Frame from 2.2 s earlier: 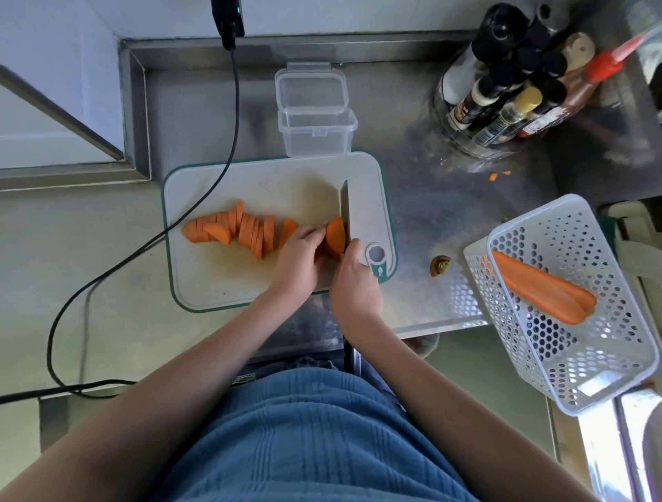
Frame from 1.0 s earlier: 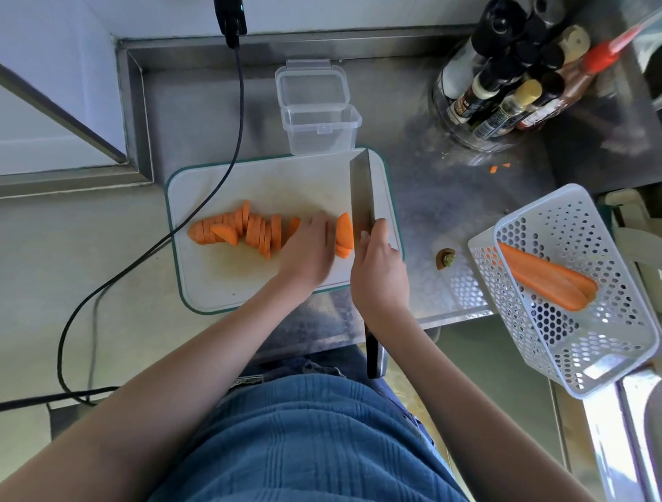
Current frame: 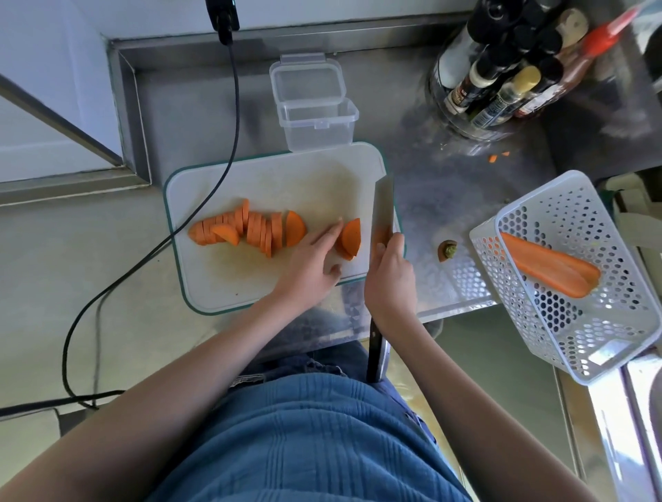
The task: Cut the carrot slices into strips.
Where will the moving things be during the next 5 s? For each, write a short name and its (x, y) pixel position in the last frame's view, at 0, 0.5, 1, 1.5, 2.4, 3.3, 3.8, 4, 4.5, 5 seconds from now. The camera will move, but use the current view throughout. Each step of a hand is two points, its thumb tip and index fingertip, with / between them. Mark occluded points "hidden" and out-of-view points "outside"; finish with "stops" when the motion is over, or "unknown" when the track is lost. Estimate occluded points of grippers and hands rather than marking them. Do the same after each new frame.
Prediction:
cleaver knife with black handle: (383, 219) (356, 208) (356, 196) (353, 200) (347, 201) (346, 197) (348, 201) (343, 201) (341, 189) (337, 178)
stack of half-moon carrot slices: (350, 237) (344, 221) (343, 223) (343, 221) (341, 221) (340, 218) (343, 220) (349, 217) (346, 220) (343, 224)
left hand: (340, 261)/(338, 217) (336, 237)/(340, 209) (329, 213)/(325, 220) (336, 217)/(333, 221) (334, 212)/(334, 223) (333, 209)/(336, 226) (336, 211)/(335, 222) (337, 211)/(336, 222) (347, 196)/(337, 210) (344, 190)/(335, 194)
right hand: (384, 255)/(383, 253) (358, 244)/(361, 240) (367, 234)/(365, 232) (360, 239)/(364, 229) (358, 245)/(356, 233) (360, 241)/(357, 231) (358, 252)/(355, 238) (351, 250)/(351, 235) (350, 252)/(351, 237) (355, 261)/(345, 264)

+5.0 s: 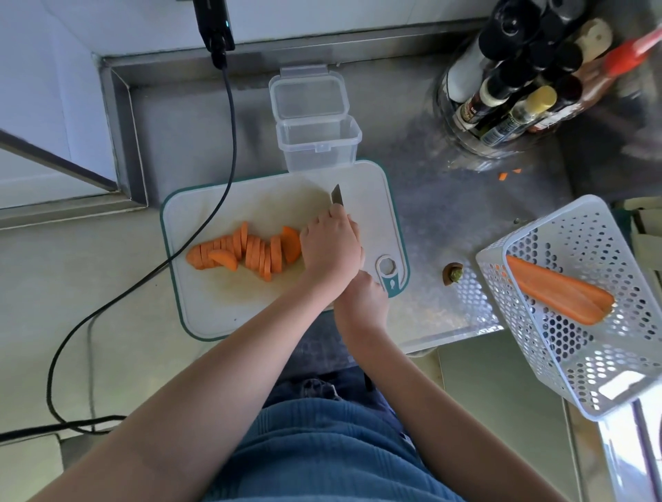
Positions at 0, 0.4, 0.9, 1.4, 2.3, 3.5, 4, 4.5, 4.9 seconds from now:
cleaver knife with black handle: (338, 201) (346, 226) (414, 239) (411, 238) (413, 234) (430, 235) (406, 234) (384, 234) (365, 237)
small carrot sliver: hidden hidden hidden (396, 248) (396, 248) (335, 216) (299, 239) (277, 233) (277, 233)
left hand: (345, 214)/(337, 216) (322, 209)/(325, 222) (339, 235)/(385, 227) (324, 259)/(353, 233) (299, 257)/(301, 241) (343, 212)/(343, 210) (303, 242)/(306, 240) (338, 284)/(340, 243) (343, 278)/(340, 243)
right hand: (357, 286)/(347, 289) (361, 270)/(359, 263) (416, 265)/(420, 277) (414, 267)/(414, 271) (413, 259)/(416, 267) (426, 262)/(428, 271) (407, 260)/(408, 270) (388, 259)/(391, 268) (377, 280)/(378, 271)

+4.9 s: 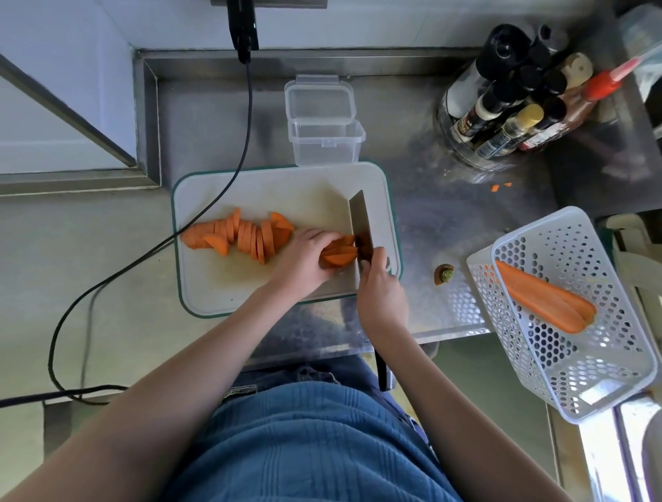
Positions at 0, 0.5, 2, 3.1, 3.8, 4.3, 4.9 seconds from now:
cleaver knife with black handle: (362, 230) (364, 225) (358, 221) (342, 221) (355, 227) (347, 228) (337, 223)
left hand: (339, 268)/(338, 235) (337, 263)/(340, 245) (340, 258)/(341, 242) (333, 255)/(334, 248) (326, 260)/(327, 249) (326, 253)/(329, 244) (323, 254)/(328, 246)
right hand: (372, 271)/(373, 263) (367, 254)/(373, 259) (369, 260)/(372, 259) (364, 276)/(358, 256) (364, 265)/(369, 262) (357, 279)/(365, 254) (357, 277)/(361, 240)

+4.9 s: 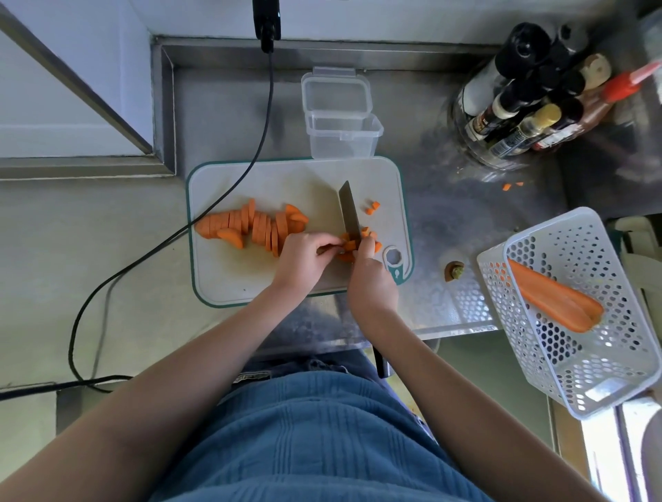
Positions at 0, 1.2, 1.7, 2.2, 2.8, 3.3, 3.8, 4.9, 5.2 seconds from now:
cleaver knife with black handle: (351, 217) (348, 218) (344, 219) (340, 217) (401, 219) (392, 216) (404, 222) (398, 214) (402, 221)
stack of half-moon carrot slices: (351, 247) (344, 247) (344, 245) (353, 241) (355, 243) (361, 240) (362, 241) (373, 212) (367, 210)
left hand: (337, 248)/(341, 240) (332, 244)/(339, 240) (331, 240)/(336, 240) (330, 243)/(335, 238) (345, 272)/(331, 240) (355, 251)/(355, 225) (353, 223)/(349, 218) (367, 232)/(357, 185) (353, 230)/(356, 212)
right hand: (370, 271)/(374, 234) (365, 274)/(373, 239) (361, 267)/(368, 240) (362, 267)/(359, 243) (406, 236)/(412, 249) (396, 237)/(399, 249) (407, 241)/(410, 255) (401, 232)/(402, 243) (404, 239)/(405, 251)

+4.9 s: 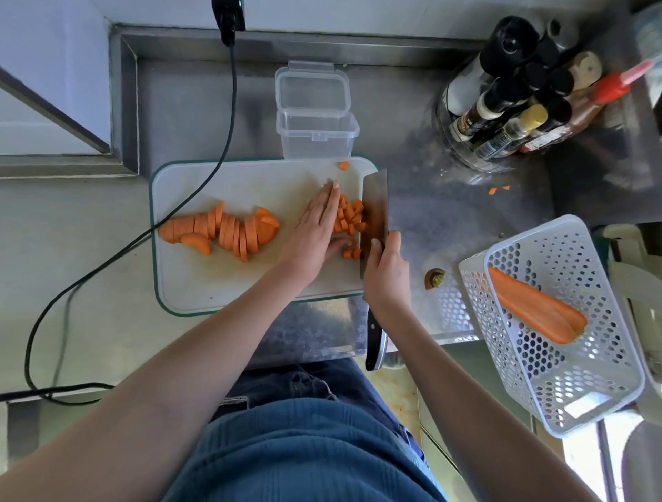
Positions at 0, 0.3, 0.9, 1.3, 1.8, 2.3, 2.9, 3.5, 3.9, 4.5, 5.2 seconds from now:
cleaver knife with black handle: (374, 219) (379, 227) (378, 221) (372, 213) (346, 230) (335, 211) (357, 193) (368, 224) (349, 207) (323, 220) (326, 222)
stack of half-moon carrot slices: (350, 216) (344, 214) (345, 214) (350, 213) (350, 202) (347, 196) (344, 209) stops
small carrot sliver: (266, 214) (266, 214) (266, 214) (266, 214) (266, 214) (266, 214) (266, 214) (266, 214) hidden hidden (266, 197)
left hand: (344, 237)/(333, 187) (329, 235)/(332, 216) (323, 241)/(314, 205) (310, 244)/(335, 199) (281, 256)/(301, 219) (279, 261)/(289, 235) (331, 244)/(352, 208) (340, 235)/(353, 219) (262, 214)/(278, 191) (274, 246)/(264, 204) (265, 195)/(263, 191)
right hand: (377, 239)/(379, 250) (381, 247)/(382, 258) (381, 242)/(381, 254) (374, 230)/(375, 242) (368, 260)/(375, 261) (360, 230)/(361, 223) (369, 214)/(374, 229) (383, 238)/(391, 233) (388, 237)/(391, 238) (349, 256)/(356, 255) (345, 261)/(351, 260)

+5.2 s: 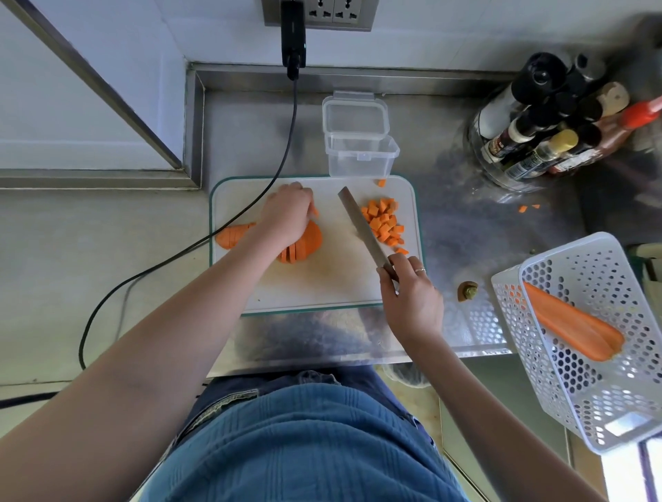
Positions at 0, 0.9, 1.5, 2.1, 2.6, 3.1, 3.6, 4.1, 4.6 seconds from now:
cleaver knife with black handle: (367, 233) (362, 240) (363, 239) (351, 255) (344, 250) (360, 244) (345, 243) (339, 241) (333, 239)
stack of half-moon carrot slices: (306, 241) (305, 249) (308, 245) (328, 272) (336, 268) (337, 268) (334, 268) (334, 270) (334, 265)
small carrot sliver: (311, 210) (293, 200) stops
left hand: (310, 208)/(308, 204) (307, 261)/(310, 238) (308, 257)/(312, 233) (329, 296)/(320, 243) (343, 288)/(332, 251) (312, 274)/(314, 250) (328, 264)/(333, 272) (330, 263)/(336, 277) (331, 262)/(335, 268)
right hand: (385, 269)/(390, 268) (378, 275)/(383, 277) (378, 274)/(381, 277) (363, 293)/(364, 295) (351, 283)/(353, 287) (367, 279)/(368, 291) (351, 278)/(354, 287) (353, 295)/(349, 281) (343, 290)/(343, 269)

